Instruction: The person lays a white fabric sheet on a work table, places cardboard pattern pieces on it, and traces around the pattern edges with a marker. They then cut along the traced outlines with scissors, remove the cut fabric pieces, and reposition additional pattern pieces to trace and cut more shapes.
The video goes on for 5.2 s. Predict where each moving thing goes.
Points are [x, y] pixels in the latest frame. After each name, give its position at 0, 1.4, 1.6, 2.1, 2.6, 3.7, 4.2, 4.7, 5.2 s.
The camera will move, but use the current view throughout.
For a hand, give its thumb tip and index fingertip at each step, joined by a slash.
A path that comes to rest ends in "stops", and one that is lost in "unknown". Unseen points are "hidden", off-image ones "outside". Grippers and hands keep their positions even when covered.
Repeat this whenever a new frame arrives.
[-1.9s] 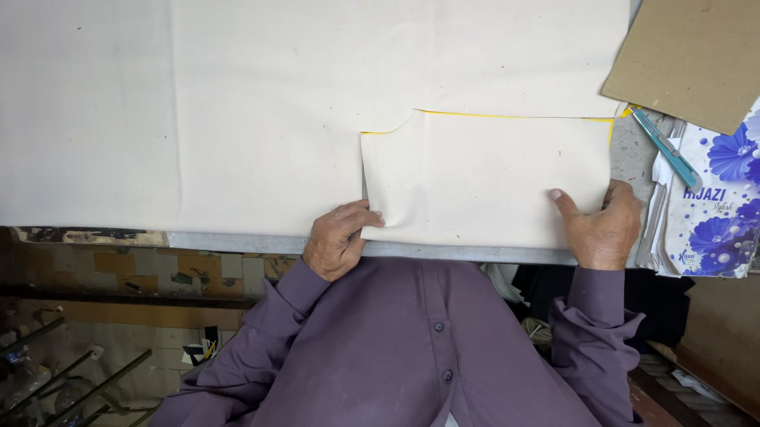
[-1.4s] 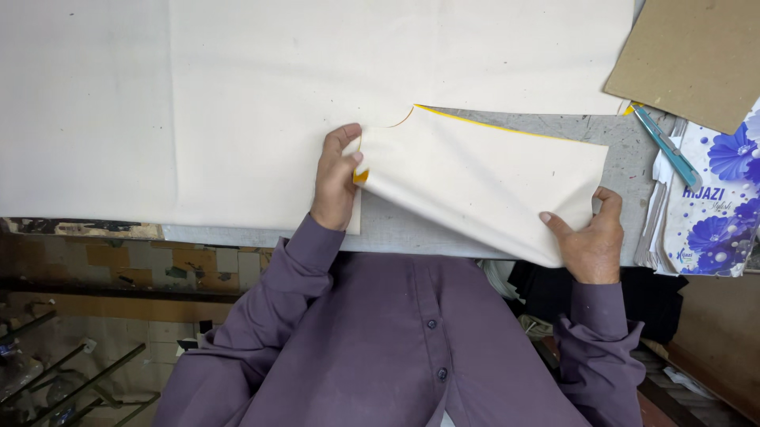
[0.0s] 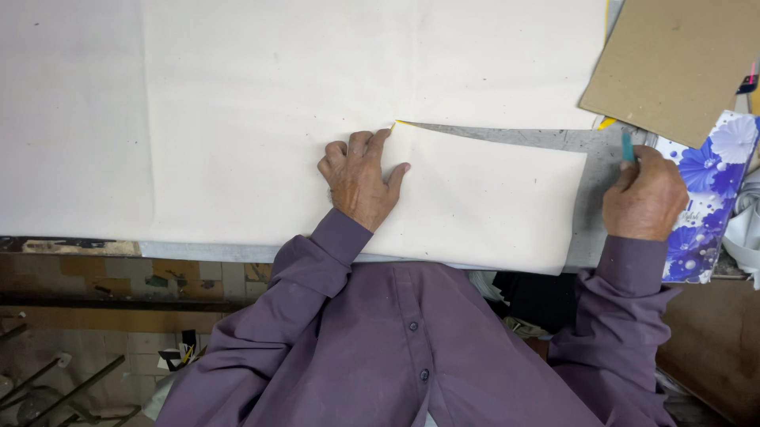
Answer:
small white fabric piece with yellow backing: [473, 199] [452, 212] [450, 213] [447, 211] [442, 206] [423, 210] [386, 240] [399, 223] [402, 207]
teal utility knife: [627, 152] [443, 141] [441, 138] [431, 120] [420, 109] [400, 115] [336, 166] [308, 126] [290, 103]
left hand: [402, 171]/[384, 135] [405, 171]/[394, 132] [405, 174]/[404, 132] [404, 177]/[407, 141] [401, 176]/[403, 140] [373, 194]/[351, 159] [331, 200]/[328, 191] [340, 199]/[341, 191] [337, 196]/[338, 190]
right hand: [632, 169]/[633, 156] [430, 152]/[440, 141] [432, 155]/[449, 159] [427, 126]/[408, 115] [410, 119]/[394, 114] [405, 119]/[389, 118] [338, 161]/[328, 156] [321, 146]/[315, 148] [320, 146]/[312, 150]

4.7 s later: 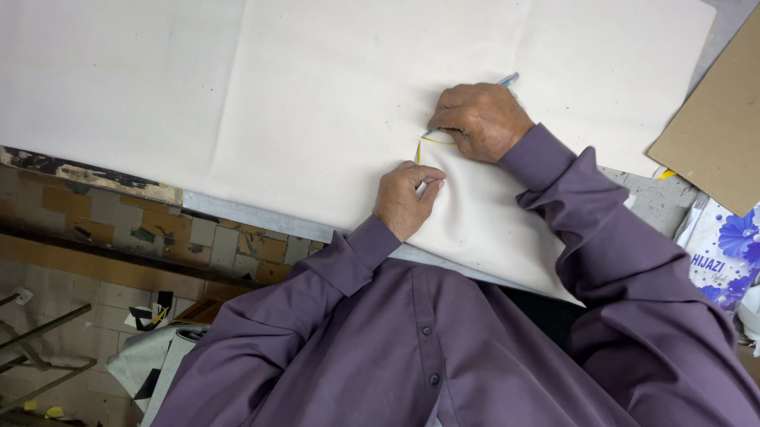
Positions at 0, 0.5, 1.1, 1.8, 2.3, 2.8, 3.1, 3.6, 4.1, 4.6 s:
small white fabric piece with yellow backing: [494, 219] [503, 208] [506, 210] [510, 223] [429, 192] [537, 182] [552, 170] [360, 49] [368, 70] [385, 101]
teal utility knife: [473, 104] [458, 79] [449, 68] [621, 157] [577, 140] [515, 129] [469, 120] [396, 106] [386, 95] [356, 8]
left hand: [439, 183]/[441, 175] [436, 180]/[439, 174] [435, 179]/[439, 172] [436, 232]/[447, 211] [349, 167]/[366, 133] [443, 287]/[449, 183] [495, 285]/[506, 165] [327, 92]/[292, 29] [320, 95]/[331, 79] outside
right hand: [441, 126]/[435, 127] [436, 125]/[425, 127] [429, 118]/[426, 117] [597, 150]/[608, 138] [563, 128]/[573, 125] [536, 133]/[543, 128] [547, 110]/[547, 98] [384, 104]/[383, 90] [341, 116]/[342, 33] [345, 8]/outside

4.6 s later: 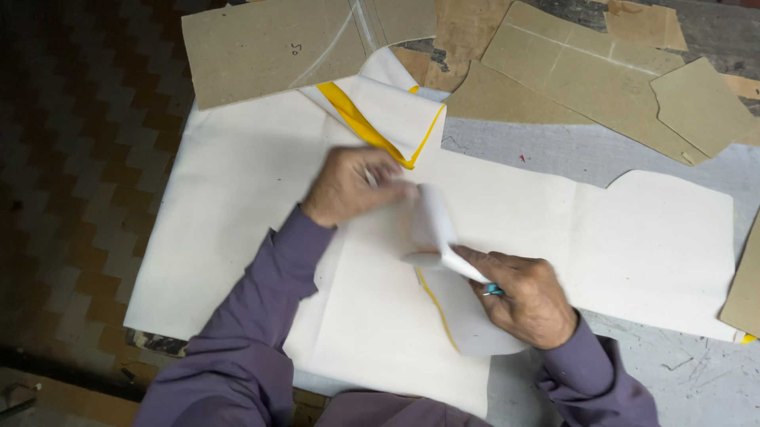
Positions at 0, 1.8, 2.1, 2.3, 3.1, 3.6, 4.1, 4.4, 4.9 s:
small white fabric piece with yellow backing: [457, 279] [422, 63] stops
teal utility knife: [494, 291] hidden outside [626, 276] outside outside outside outside [759, 292]
rectangular cardboard pattern: [747, 291] outside [712, 231] [474, 269] [621, 318] outside outside stops
long cardboard pattern marked 50: [303, 47] [456, 273] [452, 269] [447, 272] [720, 323] outside stops
large white fabric sheet with yellow backing: [380, 249] [380, 249] [380, 249] [380, 249] [380, 249] [380, 249] [380, 249] [428, 230] [416, 226]
left hand: [409, 195]/[398, 178] [410, 319]/[376, 275] [401, 294]/[360, 276] [395, 279]/[380, 268] [561, 341]/[551, 313] [587, 355]/[585, 327] [434, 349]/[421, 333] [356, 355]/[309, 359] [326, 332]/[319, 327]
right hand: [480, 284]/[458, 248] [751, 277]/outside outside [603, 279]/[615, 267] outside outside outside [718, 293]/outside [711, 287]/[746, 284]

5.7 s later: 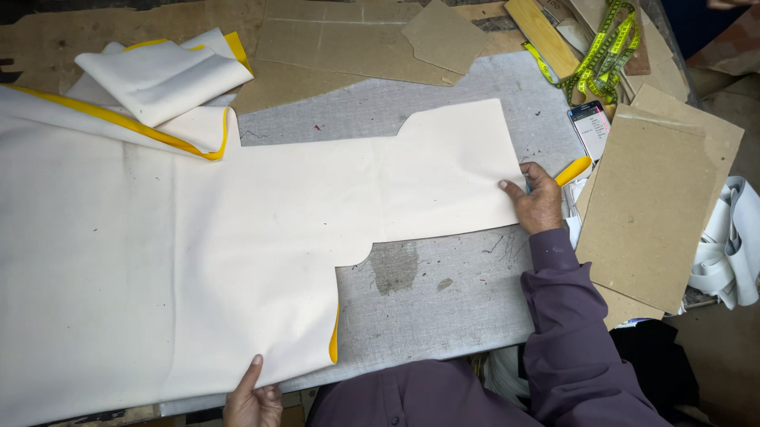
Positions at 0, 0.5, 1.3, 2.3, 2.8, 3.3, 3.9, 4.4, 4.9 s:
teal utility knife: [528, 187] [522, 181] [460, 41] [524, 170] [554, 240] [433, 307] [306, 378] [318, 384] [318, 385]
small cardboard pattern: [444, 36] [444, 36] [441, 25] [463, 143] [489, 203] [338, 309] [278, 314] [280, 323] [282, 321]
large white fabric sheet with yellow backing: [243, 237] [245, 210] [243, 240] stops
left hand: [261, 357]/[259, 353] [294, 294]/[268, 290] [328, 264]/[289, 223] [422, 262]/[415, 200] [421, 264]/[417, 222] [296, 356]/[300, 326] [242, 369]/[219, 320] [252, 399]/[206, 341] [253, 398]/[230, 350]
right hand: [500, 185]/[509, 175] [509, 183]/[523, 172] [430, 55]/[452, 23] [508, 155]/[496, 146] [527, 218]/[518, 212] [377, 299]/[348, 293] [275, 388]/[298, 326] [286, 391]/[320, 324] [287, 392]/[309, 335]

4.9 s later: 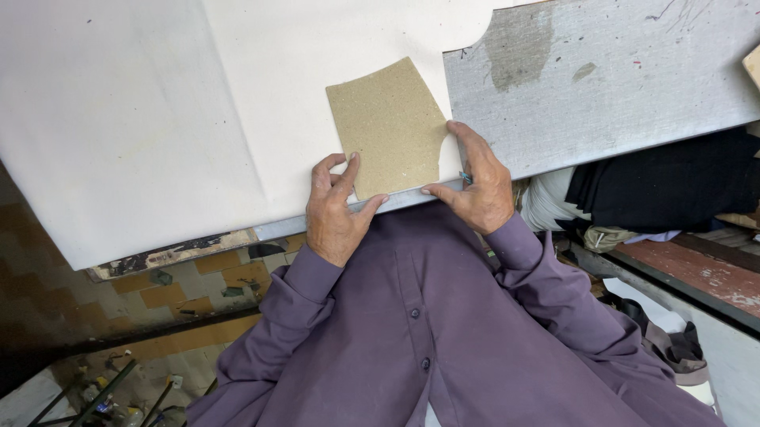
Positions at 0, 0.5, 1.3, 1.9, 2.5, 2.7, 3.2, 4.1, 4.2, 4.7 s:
teal utility knife: [468, 179] [471, 211] [484, 175] [474, 199] [484, 198] [487, 197] [484, 189] [483, 182] stops
small cardboard pattern: [387, 128] [425, 90] [397, 112] [400, 127] stops
left hand: [387, 201]/[355, 151] [358, 187]/[346, 139] [387, 173]/[343, 102] [384, 202]/[360, 135] [389, 204]/[375, 146] [391, 202]/[385, 164] [387, 201]/[391, 182] [392, 201]/[392, 170] [391, 201]/[392, 169] [390, 200]/[389, 154]
right hand: [427, 191]/[455, 124] [425, 184]/[433, 156] [439, 187]/[454, 140] [440, 185]/[452, 153] [447, 183]/[454, 163] [450, 180]/[455, 165] [443, 183]/[453, 170] [443, 185]/[448, 161] stops

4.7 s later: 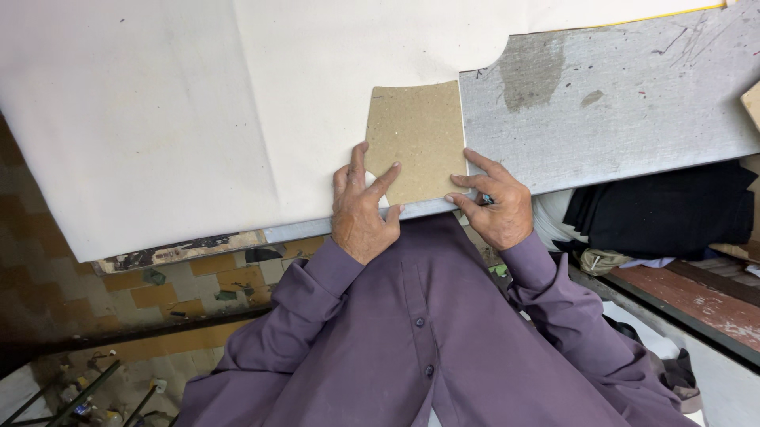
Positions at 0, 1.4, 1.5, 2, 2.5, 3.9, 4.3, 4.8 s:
teal utility knife: [487, 199] [485, 195] [482, 198] [455, 215] [391, 190] [393, 238] [459, 160] [405, 92]
left hand: [396, 211]/[398, 167] [387, 179]/[410, 113] [385, 177]/[411, 110] [376, 151]/[414, 111] [370, 153]/[408, 109] [367, 148]/[403, 112] [385, 150]/[397, 127] [438, 177]/[424, 135]
right hand: [450, 199]/[456, 178] [450, 201]/[456, 179] [458, 204]/[461, 176] [441, 219]/[434, 194] [384, 191]/[366, 174] [386, 236]/[378, 214] [464, 165]/[459, 141] [402, 120]/[372, 121]

